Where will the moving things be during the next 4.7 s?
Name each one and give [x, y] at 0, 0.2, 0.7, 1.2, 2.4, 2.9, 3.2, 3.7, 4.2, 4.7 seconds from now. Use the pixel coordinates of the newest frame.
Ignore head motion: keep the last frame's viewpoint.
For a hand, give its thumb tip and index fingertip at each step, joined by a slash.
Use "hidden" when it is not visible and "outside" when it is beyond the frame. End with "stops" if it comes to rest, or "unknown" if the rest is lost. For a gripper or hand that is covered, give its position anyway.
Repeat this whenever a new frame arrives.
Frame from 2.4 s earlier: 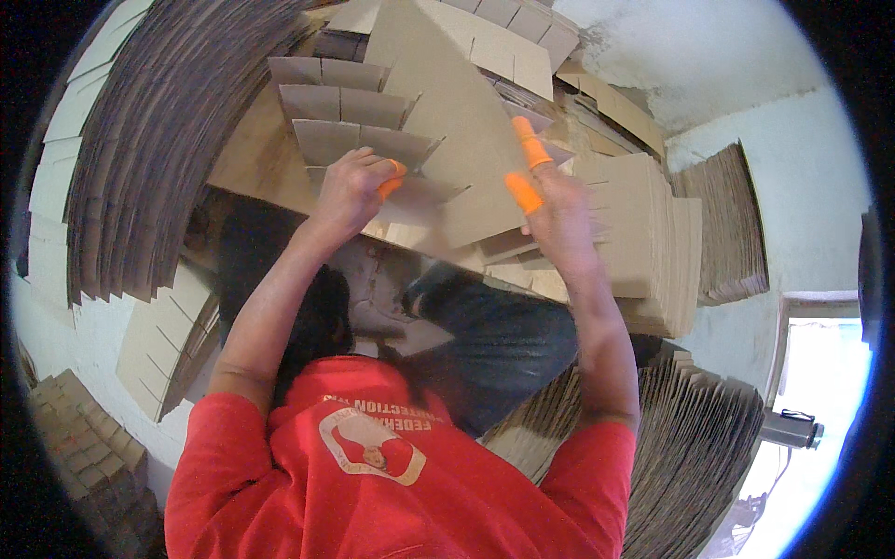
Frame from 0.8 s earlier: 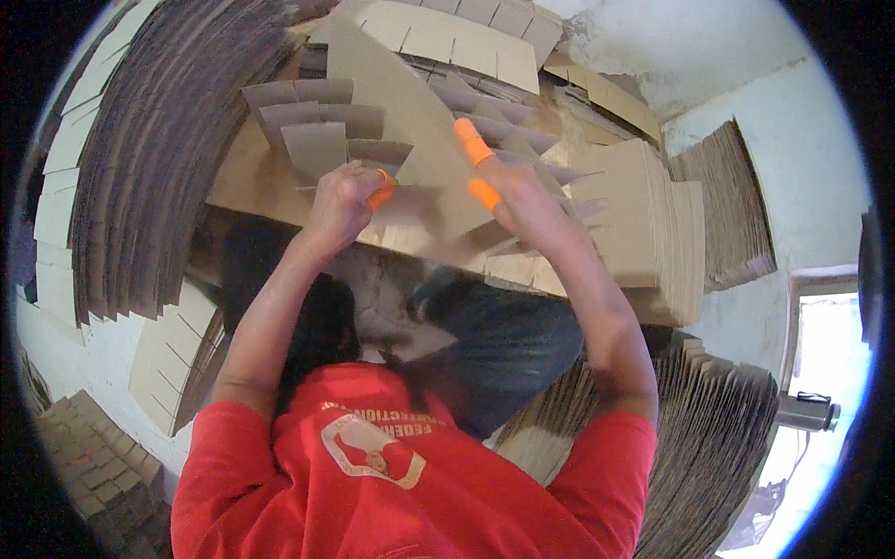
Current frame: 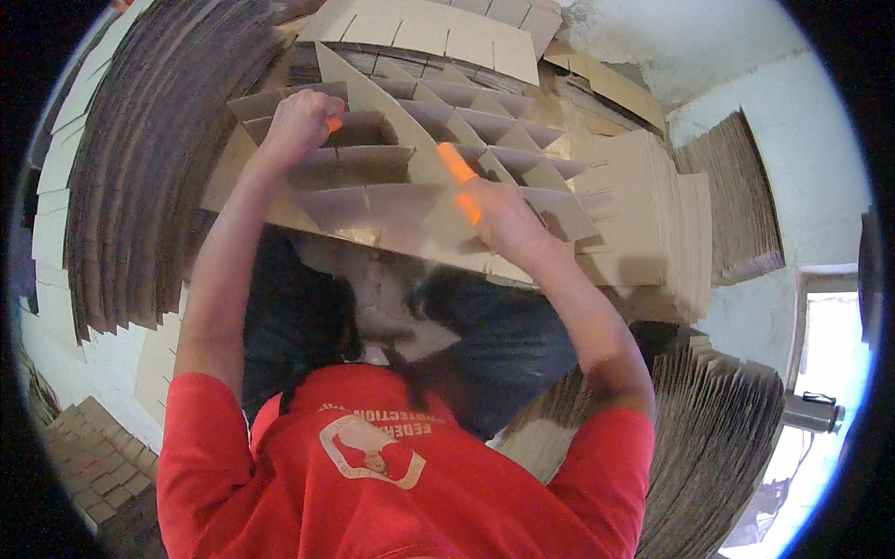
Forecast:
cardboard divider grid: [413, 147] [412, 154] [422, 152] [420, 156] [327, 152] [330, 151] [328, 151] [322, 137] [376, 137] [383, 124]
slotted cardboard sheet: [408, 137] [401, 143] [411, 157] [411, 157] hidden hidden hidden hidden hidden hidden
slotted cardboard sheet: [618, 203] [618, 203] [617, 199] [690, 166] [356, 109] [336, 122] [327, 124] [314, 101] [294, 126] [321, 138]
left hand: [331, 120]/[332, 116] [339, 109]/[337, 98] [369, 149]/[373, 101] [311, 173]/[301, 132] [310, 179]/[306, 164] [307, 156]/[304, 147] [306, 154]/[303, 147] [311, 157]/[308, 148] [314, 152]/[310, 144] [315, 148]/[314, 133]
right hand: [465, 216]/[447, 180] [454, 210]/[443, 168] [643, 229]/[659, 213] [692, 220]/[707, 222] [457, 89]/[467, 10] [438, 113]/[441, 34] [432, 108]/[428, 33] [427, 111]/[422, 35] [380, 145]/[360, 89] [377, 163]/[380, 153]

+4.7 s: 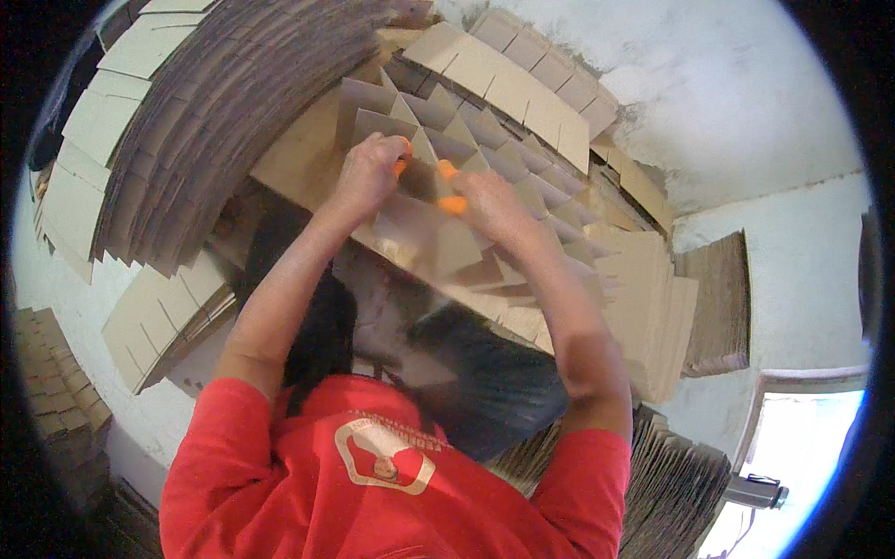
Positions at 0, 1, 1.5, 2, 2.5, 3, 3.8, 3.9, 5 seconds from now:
cardboard divider grid: [461, 168] [483, 190] [501, 152] outside [143, 6] hidden hidden hidden hidden
slotted cardboard sheet: [633, 296] [633, 296] [633, 296] [619, 288] [621, 291] [612, 176] [634, 213] [623, 213] [640, 215]
long slotted cardboard sheet: [503, 91] [503, 91] [503, 91] [503, 91] [503, 91] [503, 91] [503, 91] [507, 95] [503, 113]
left hand: [398, 165]/[405, 152] [452, 147]/[491, 116] [517, 163]/[551, 147] outside [202, 11]/outside [505, 188]/[507, 171] [521, 131]/[527, 109] [514, 129]/[534, 112] [521, 166]/[533, 156]
right hand: [455, 203]/[458, 194] [514, 217]/[522, 207] [581, 232]/[596, 211] [640, 334]/[659, 329] [652, 341]/[661, 336] [652, 280]/[652, 275] [609, 261]/[614, 271] [601, 273]/[610, 274] [605, 247]/[607, 262]

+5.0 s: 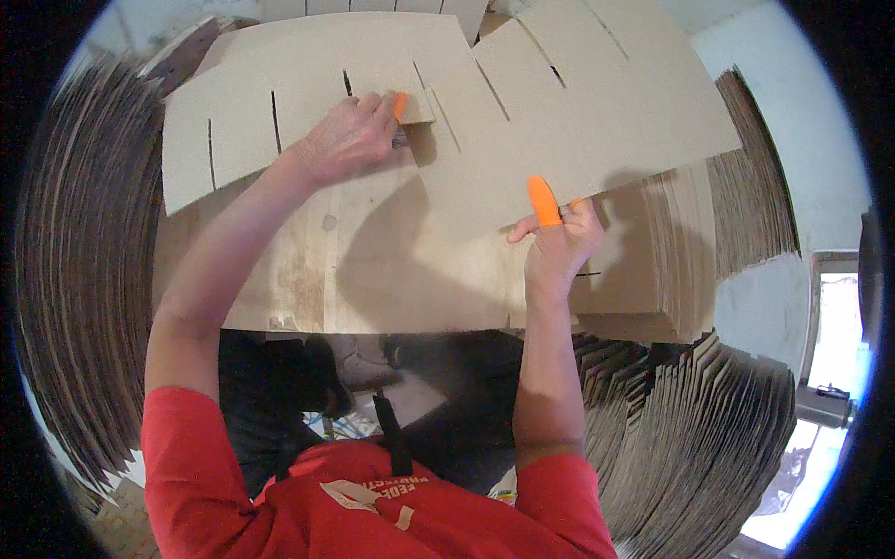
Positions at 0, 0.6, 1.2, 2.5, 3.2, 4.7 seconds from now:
slotted cardboard sheet: [573, 112] [532, 95] [503, 108] [532, 89] [532, 129] [516, 130]
long slotted cardboard sheet: [308, 91] [345, 218] [372, 228] [352, 261] [343, 276] hidden
long slotted cardboard sheet: hidden [337, 52] [319, 60] [302, 147] [303, 164] [335, 233]
long slotted cardboard sheet: hidden hidden hidden [302, 50] [302, 50] [303, 77]
left hand: [372, 135]/[381, 112] [401, 267]/[419, 233] [341, 90]/[354, 72] [389, 161]/[387, 150] [396, 190]/[400, 167] [375, 85]/[378, 71]
right hand: [536, 189]/[548, 211] [497, 205]/[506, 214] [475, 220]/[485, 217] [500, 209]/[501, 209] [545, 215]/[538, 210] [515, 222]/[503, 203]

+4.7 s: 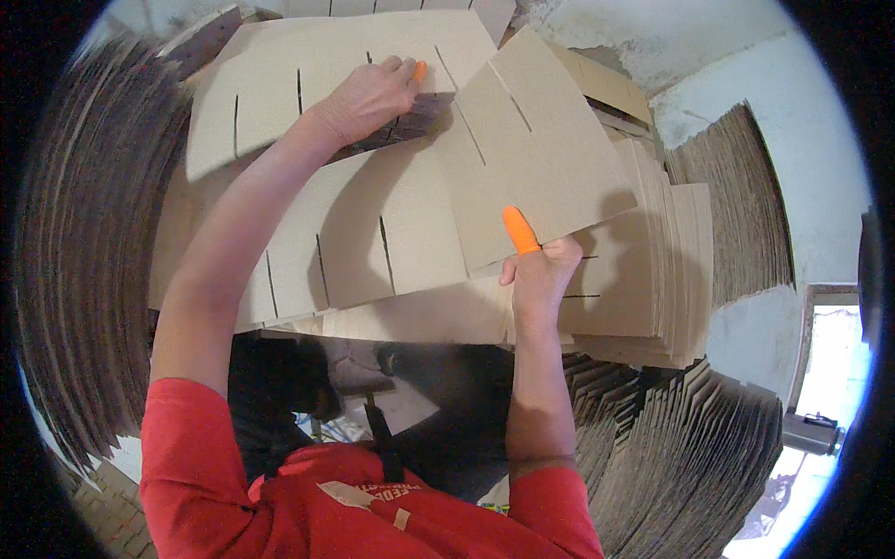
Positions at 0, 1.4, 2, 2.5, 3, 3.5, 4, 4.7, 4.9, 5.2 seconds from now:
slotted cardboard sheet: [531, 151] [542, 155] [540, 150] [536, 131] [448, 227] hidden hidden hidden hidden hidden
long slotted cardboard sheet: [329, 77] [385, 211] [385, 211] [380, 260] hidden hidden hidden hidden hidden hidden
long slotted cardboard sheet: hidden [337, 61] [330, 63] [348, 111] [265, 256] hidden hidden hidden hidden hidden
cardboard divider grid: hidden hidden hidden hidden [306, 303] [361, 270] [342, 254] [351, 273] [345, 270] [335, 266]
slotted cardboard sheet: [613, 266] [613, 266] [613, 266] [613, 266] [613, 266] [613, 266] [612, 228] [606, 285] [537, 301] [527, 292]
left hand: [397, 93]/[402, 79] [379, 97]/[387, 78] [394, 60]/[423, 27] [440, 149]/[466, 119] [376, 376]/[360, 329] [261, 424]/[229, 393] [378, 273]/[392, 235] [351, 300]/[351, 281] [351, 294]/[350, 284] [352, 290]/[352, 273]
right hand: [524, 241]/[514, 222] [530, 227]/[541, 224] [514, 249]/[529, 240] [514, 220]/[555, 188] [450, 159]/[455, 130] [576, 178]/[593, 154] [640, 275]/[663, 264] [699, 330]/[751, 292] [641, 331]/[699, 286] [626, 329]/[681, 278]

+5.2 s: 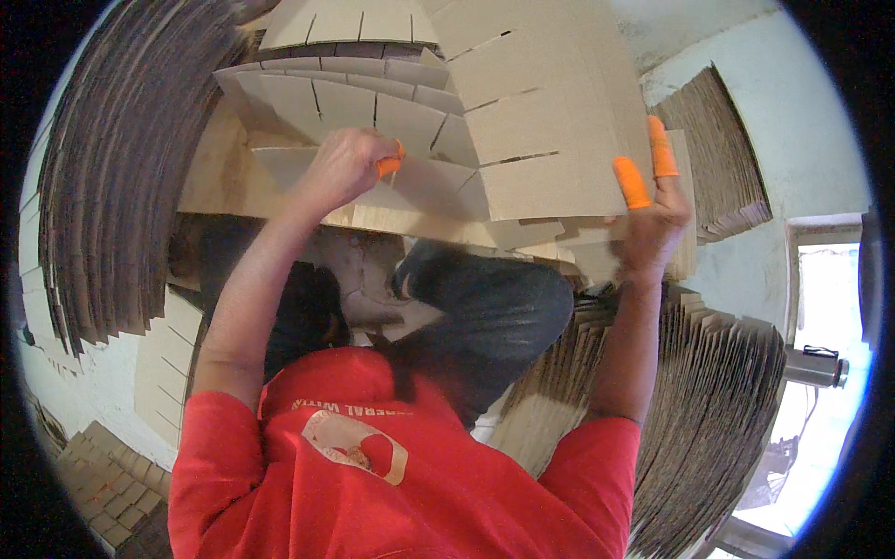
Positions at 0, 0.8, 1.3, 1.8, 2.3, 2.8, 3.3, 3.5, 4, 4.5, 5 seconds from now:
cardboard divider grid: [385, 137] [378, 138] [368, 138] [372, 137] [371, 137] [372, 132] [376, 130] [373, 136] [365, 131] [369, 143] [385, 138]
slotted cardboard sheet: [538, 105] [486, 110] [479, 112] [449, 106] [446, 108] [442, 102] [448, 113] [450, 119] [447, 97] [435, 105] [438, 121]
left hand: [393, 165]/[393, 153] [374, 130]/[373, 125] [354, 96]/[350, 92] [360, 97]/[358, 87] [376, 98]/[378, 71] [402, 180]/[417, 176] [403, 173]/[410, 172] [392, 121]/[403, 107] [331, 64]/[343, 46] [340, 68]/[338, 65] [339, 72]/[350, 52]
right hand: [614, 165]/[644, 122] [571, 171]/[592, 128] [560, 181]/[581, 135] [523, 159]/[521, 101] [512, 165]/[512, 105] [508, 159]/[499, 103] [507, 194]/[506, 160] [509, 198]/[517, 153] [493, 128]/[484, 87] [479, 118]/[459, 87] [457, 132]/[448, 113]

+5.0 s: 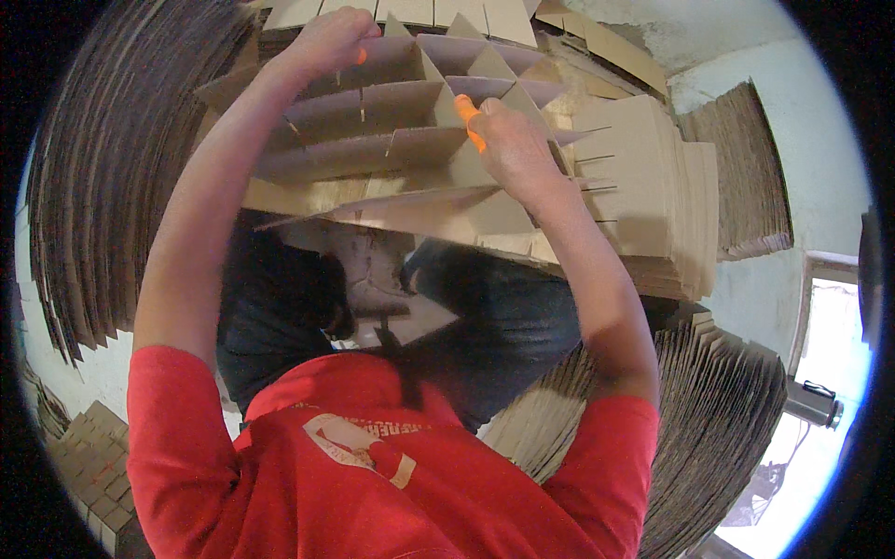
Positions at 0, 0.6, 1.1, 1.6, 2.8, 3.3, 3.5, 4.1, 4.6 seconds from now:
cardboard divider grid: [399, 129] [416, 124] [409, 122] [409, 122] [347, 122] [347, 121] [350, 118] [414, 112] [413, 117]
slotted cardboard sheet: [461, 126] [519, 143] [519, 143] hidden hidden hidden hidden hidden hidden
slotted cardboard sheet: [622, 175] [625, 175] [631, 161] [690, 106] [405, 105] [379, 105] [392, 105] [406, 136] [407, 138]
left hand: [350, 56]/[364, 34] [475, 80]/[502, 41] [339, 108]/[343, 56] [310, 178]/[302, 128] [366, 175]/[374, 168] [365, 174]/[373, 169] [374, 169]/[378, 159] [372, 184]/[380, 154] [301, 194]/[299, 153]
right hand: [479, 131]/[470, 109] [637, 220]/[666, 207] [662, 210]/[677, 210] [735, 164]/[767, 146] [521, 118]/[530, 55] [457, 142]/[448, 79] [461, 118]/[448, 59] [500, 173]/[501, 141] [662, 210]/[681, 205]

